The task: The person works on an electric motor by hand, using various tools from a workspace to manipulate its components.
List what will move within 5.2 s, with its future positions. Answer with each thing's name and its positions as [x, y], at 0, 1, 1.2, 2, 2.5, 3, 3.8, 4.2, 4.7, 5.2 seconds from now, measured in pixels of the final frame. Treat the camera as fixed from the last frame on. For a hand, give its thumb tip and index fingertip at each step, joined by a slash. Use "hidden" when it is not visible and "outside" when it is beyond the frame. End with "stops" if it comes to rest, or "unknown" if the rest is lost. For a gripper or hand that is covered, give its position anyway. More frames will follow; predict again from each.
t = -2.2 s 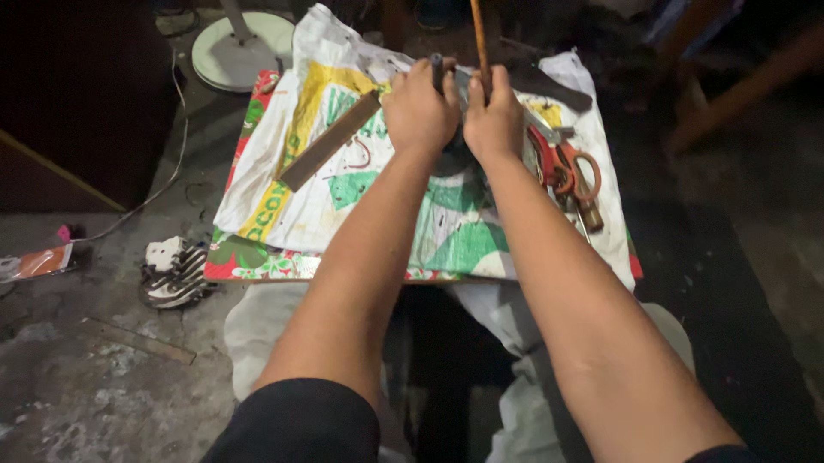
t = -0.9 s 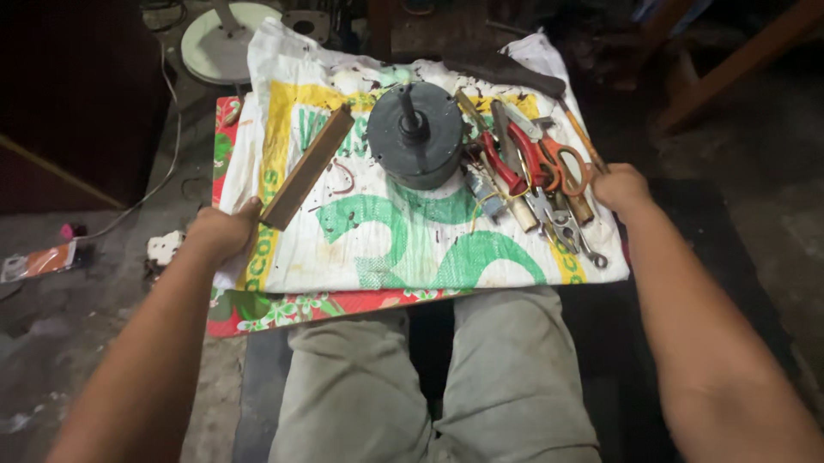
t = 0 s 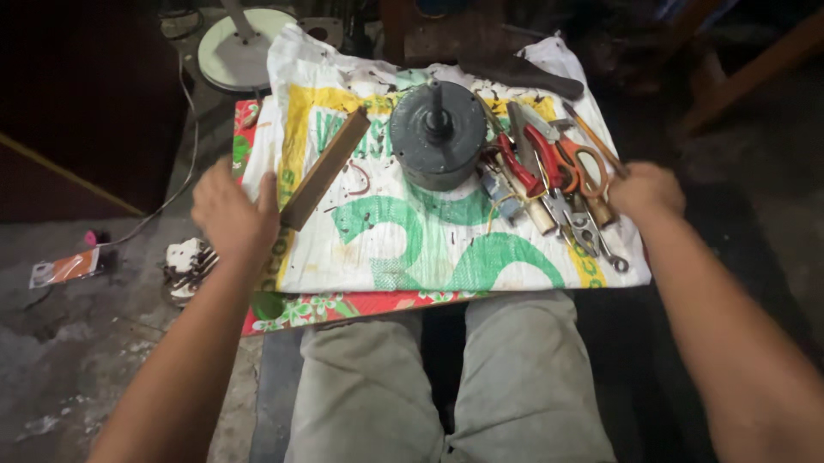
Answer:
black electric motor: [438, 134] [438, 144] [439, 144] [441, 145] [409, 128] [381, 127] [413, 133] [405, 130] [407, 135] [415, 140]
thin orange-handled paintbrush: [595, 139] [465, 57] [467, 57] [484, 61] [498, 62] [427, 89] [516, 72] [494, 63] [503, 69] [485, 72]
white printed woven sack: [444, 186] [411, 188] stops
left hand: [272, 178]/[227, 158] [453, 123]/[419, 86] [452, 123]/[420, 88] [444, 106]/[415, 90] [372, 75]/[376, 83] [329, 98]/[336, 102] [355, 110]/[361, 104] [353, 111]/[356, 117] [385, 68]/[370, 79] [418, 84]/[398, 80]
right hand: [609, 176]/[619, 174] [456, 92]/[460, 106] [457, 93]/[459, 109] [475, 109]/[477, 124] [467, 119]/[465, 120] [425, 159]/[430, 137] [453, 141]/[460, 120] [450, 144]/[451, 122] [454, 150]/[454, 126] [464, 135]/[463, 117]

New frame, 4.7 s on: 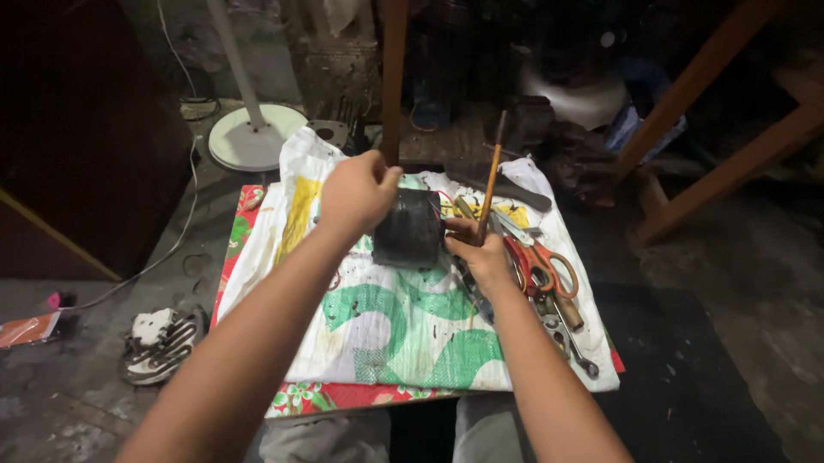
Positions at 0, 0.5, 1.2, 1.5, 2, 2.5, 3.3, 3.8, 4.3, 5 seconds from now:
black electric motor: [407, 228] [414, 233] [410, 237] [413, 236] [412, 237] [414, 241] stops
thin orange-handled paintbrush: [492, 180] [476, 175] [490, 190] [491, 186] [486, 196] [473, 189] [509, 228] [435, 199] [443, 202] [443, 202]
left hand: [395, 176]/[380, 182] [421, 189]/[403, 184] [421, 190]/[407, 185] [421, 189]/[403, 185] [424, 195]/[411, 198] [431, 196]/[412, 201] [431, 197]/[413, 203] [429, 201]/[412, 203] [432, 204]/[413, 202] [419, 198]/[404, 195]
right hand: [448, 244]/[449, 223] [458, 231]/[457, 215] [465, 232]/[478, 202] [465, 233]/[475, 204] [453, 242]/[462, 211] [454, 255]/[446, 230] [527, 253]/[522, 239] [446, 214]/[444, 203] [463, 211]/[458, 207] [459, 218]/[455, 214]

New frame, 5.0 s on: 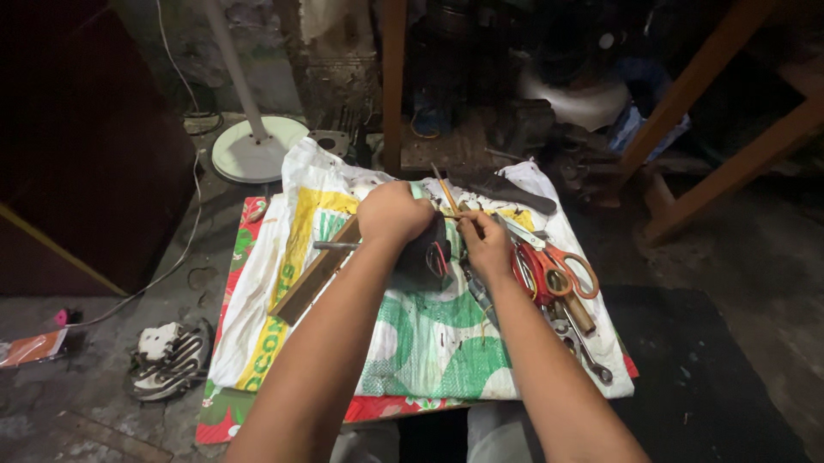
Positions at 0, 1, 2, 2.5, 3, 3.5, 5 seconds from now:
red-handled pliers: [533, 275] [533, 275] [533, 275] [533, 275] [533, 275] [523, 282] [543, 240]
right hand: [462, 222]/[458, 218] [462, 224]/[463, 220] [451, 214]/[450, 224] [503, 225]/[501, 213] [542, 265]/[547, 255] [505, 276]/[515, 241] [524, 284]/[527, 250]

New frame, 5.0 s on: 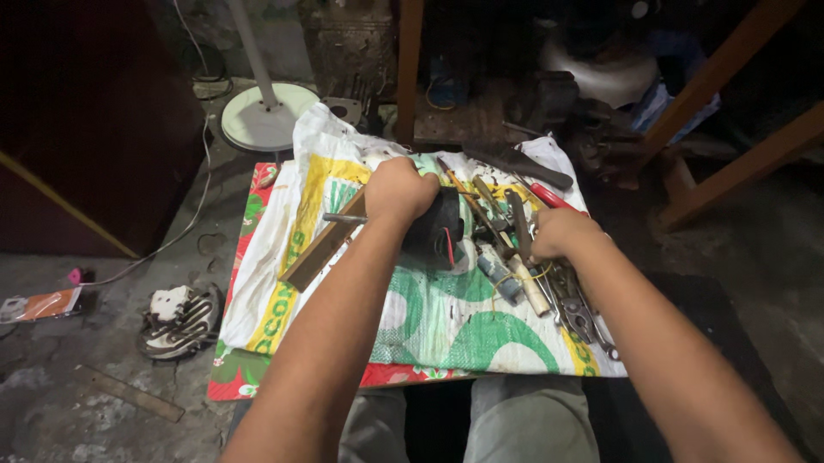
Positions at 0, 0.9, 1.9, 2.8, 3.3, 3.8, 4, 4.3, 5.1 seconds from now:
small knife: hidden [530, 194] [496, 168] [465, 185] [464, 187] [464, 189] [465, 202] [463, 187] [461, 182]
left hand: [427, 178]/[414, 177] [433, 179]/[415, 181] [466, 185]/[436, 176] [441, 178]/[417, 182] stops
right hand: [536, 264]/[541, 229] [523, 204]/[525, 184] [494, 188]/[498, 179] [473, 206]/[470, 172] [475, 221]/[474, 172] [475, 215]/[471, 187] [475, 228]/[468, 190] [474, 218]/[469, 180] [470, 204]/[466, 170]

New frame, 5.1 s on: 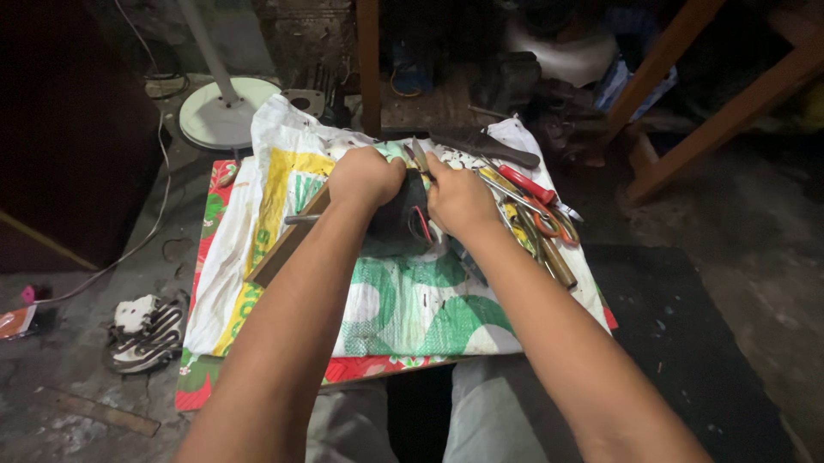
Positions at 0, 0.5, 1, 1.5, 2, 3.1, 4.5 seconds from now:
small knife: [422, 165] [424, 171] [426, 181] [424, 181] [419, 164] [422, 171] [429, 182]
left hand: [399, 163]/[377, 169] [399, 163]/[377, 170] [399, 164]/[377, 172] [399, 164]/[377, 171] [399, 165]/[377, 171] [401, 164]/[378, 172] [411, 171]/[408, 173]
right hand: [433, 186]/[427, 153] [437, 196]/[431, 161] [438, 209]/[432, 170] [435, 213]/[432, 170] [430, 192]/[426, 154] [435, 198]/[429, 161] [440, 214]/[435, 178]

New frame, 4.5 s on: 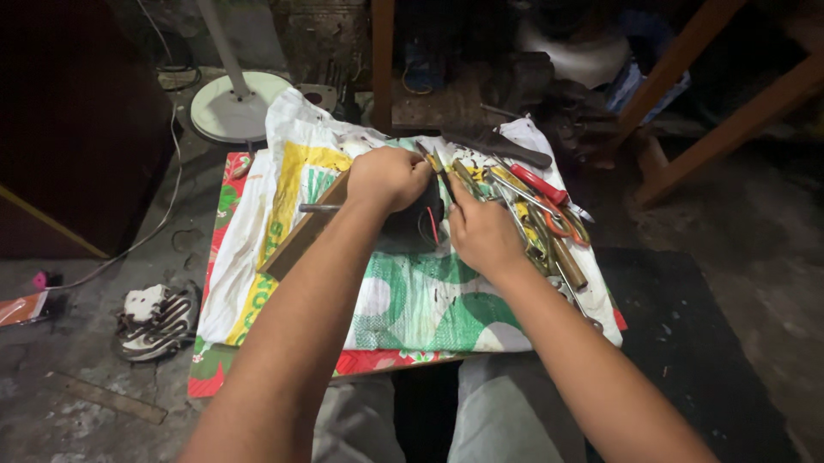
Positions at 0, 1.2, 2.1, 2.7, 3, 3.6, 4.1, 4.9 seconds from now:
small knife: [444, 177] [446, 175] [441, 158] [439, 163] [442, 173] stops
left hand: [427, 166]/[422, 169] [420, 160]/[404, 170] stops
right hand: [454, 210]/[450, 174] [456, 205]/[455, 172] [451, 177]/[446, 148] [447, 181]/[444, 154] [454, 199]/[450, 167] [453, 196]/[450, 167] [453, 190]/[446, 161] [456, 198]/[451, 170]

